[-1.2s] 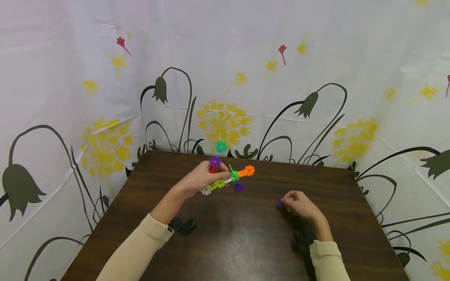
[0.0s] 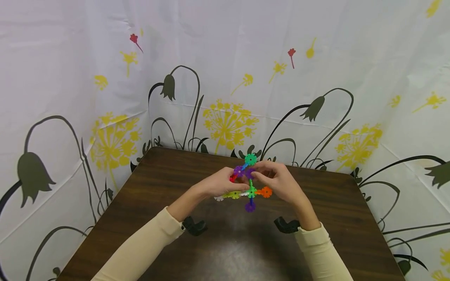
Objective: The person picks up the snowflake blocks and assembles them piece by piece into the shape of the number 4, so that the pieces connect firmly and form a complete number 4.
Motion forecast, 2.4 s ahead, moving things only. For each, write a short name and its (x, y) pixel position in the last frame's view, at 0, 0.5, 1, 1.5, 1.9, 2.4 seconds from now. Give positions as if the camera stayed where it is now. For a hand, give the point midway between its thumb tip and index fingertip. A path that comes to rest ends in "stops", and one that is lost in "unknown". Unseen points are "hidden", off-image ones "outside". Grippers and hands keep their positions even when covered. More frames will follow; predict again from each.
left hand: (238, 187) (238, 187) (236, 183) (237, 183) (235, 179) (229, 170)
right hand: (242, 173) (241, 173) (236, 181) (239, 183) (250, 182) (251, 185)

